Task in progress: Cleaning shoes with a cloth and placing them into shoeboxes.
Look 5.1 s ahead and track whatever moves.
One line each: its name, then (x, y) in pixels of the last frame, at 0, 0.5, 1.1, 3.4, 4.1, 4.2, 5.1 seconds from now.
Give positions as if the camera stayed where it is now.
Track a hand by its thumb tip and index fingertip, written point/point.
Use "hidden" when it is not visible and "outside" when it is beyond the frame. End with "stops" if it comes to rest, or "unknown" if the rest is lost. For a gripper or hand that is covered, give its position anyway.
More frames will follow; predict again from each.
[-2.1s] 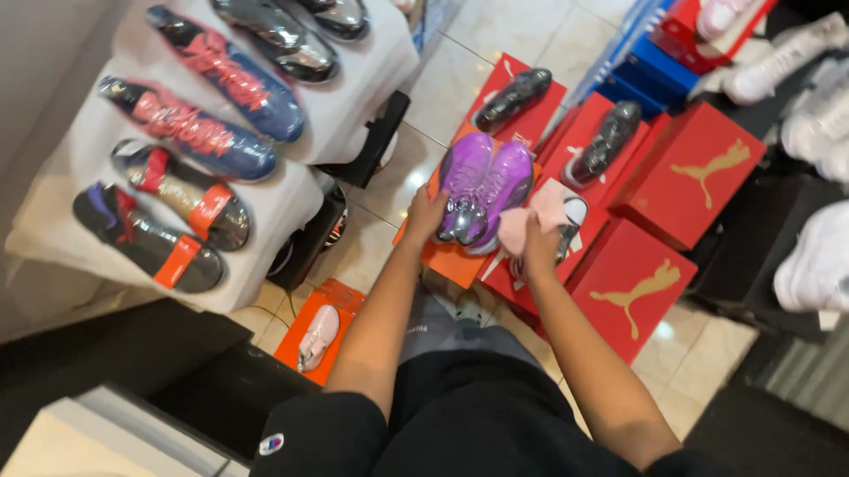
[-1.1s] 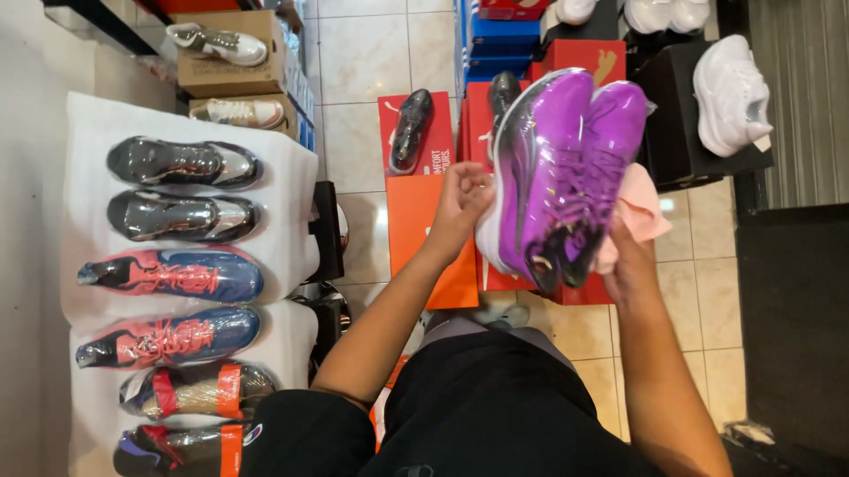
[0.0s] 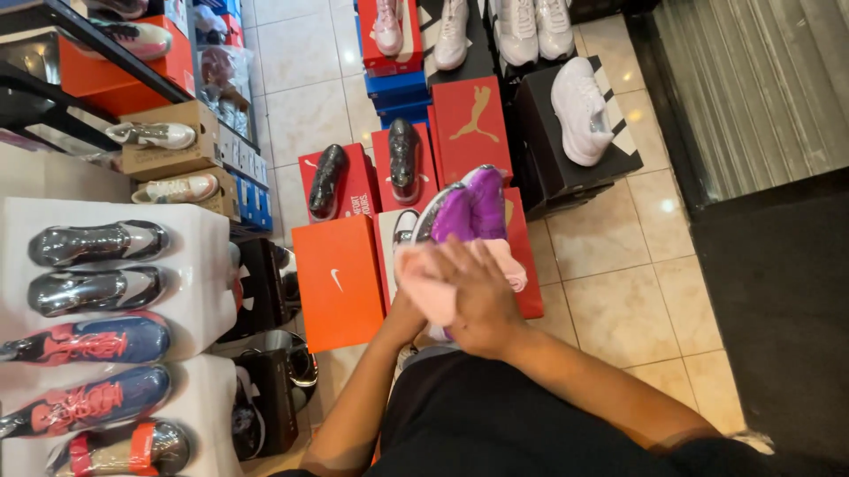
pair of purple sneakers in plastic wrap: (464, 232) (457, 269) (431, 245) (397, 277) (465, 250) (442, 262) (360, 256)
pink cloth: (444, 276) (491, 200) (463, 204) (480, 241) (542, 222) (522, 236) (417, 336)
left hand: (448, 305)/(440, 274) (447, 308)/(440, 272) (420, 284)/(418, 260) (382, 267)/(406, 231) (428, 303)/(419, 220) (401, 314)/(406, 223) (354, 349)/(374, 282)
right hand: (453, 297)/(444, 249) (471, 235)/(480, 206) (457, 234)/(457, 205) (426, 276)/(427, 271) (480, 258)/(487, 234) (486, 269)/(499, 241) (428, 337)/(406, 316)

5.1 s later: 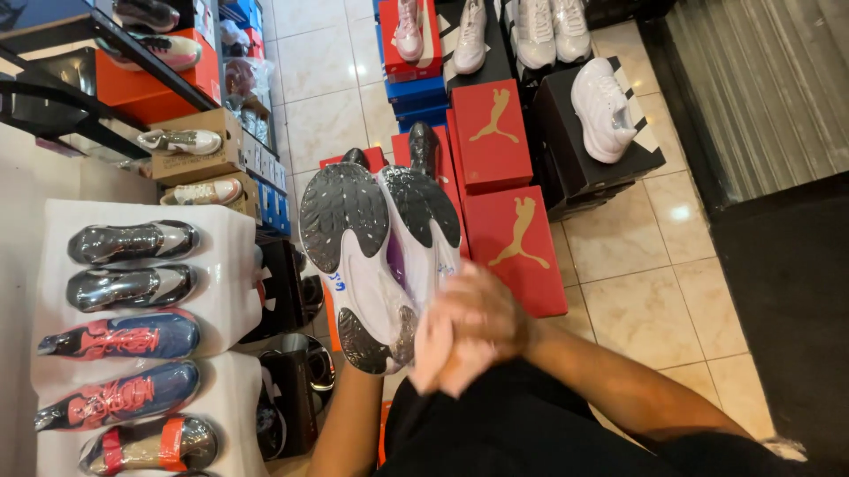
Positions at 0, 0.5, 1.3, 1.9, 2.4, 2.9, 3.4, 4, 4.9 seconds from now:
pair of purple sneakers in plastic wrap: (381, 262) (404, 258) (440, 283) (507, 250) (506, 283) (455, 255) (474, 254) (450, 272) (543, 277)
pink cloth: (447, 347) (425, 366) (429, 184) (534, 215) (613, 238) (494, 255) (454, 286) (489, 227) (607, 288)
left hand: (377, 358)/(395, 289) (348, 370)/(369, 306) (409, 312)/(419, 266) (488, 318)/(452, 232) (440, 268)/(473, 273) (415, 265)/(429, 251) (473, 282)/(459, 247) (412, 278)/(429, 267) (551, 274)/(502, 255)
right hand: (459, 349)/(435, 326) (440, 362)/(413, 348) (449, 212)/(444, 182) (585, 242)/(531, 226) (603, 259)/(600, 237) (498, 288)/(502, 236) (458, 282)/(443, 249) (498, 237)/(495, 228) (586, 300)/(591, 288)

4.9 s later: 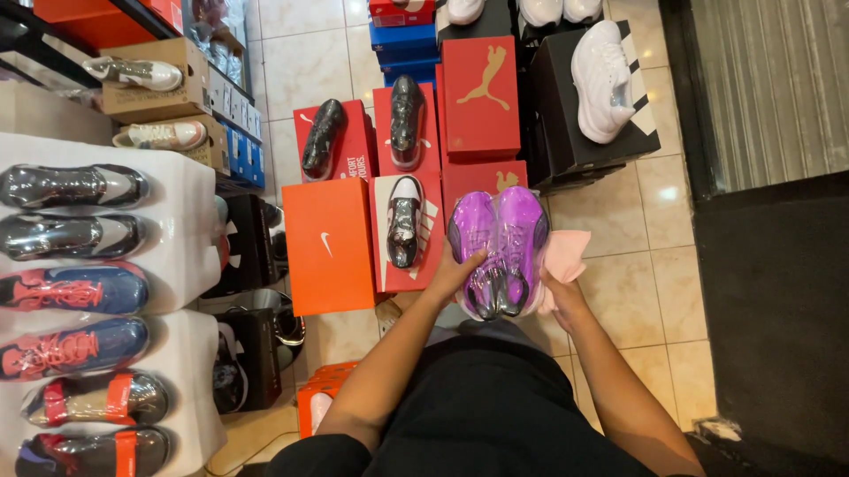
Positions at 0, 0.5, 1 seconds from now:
pink cloth: (562, 260) (553, 246) (533, 230)
left hand: (498, 249)/(454, 230) (496, 227)/(453, 221) (483, 234)/(463, 222)
right hand: (542, 273)/(548, 260) (531, 259)/(545, 253) (519, 255)/(530, 240)

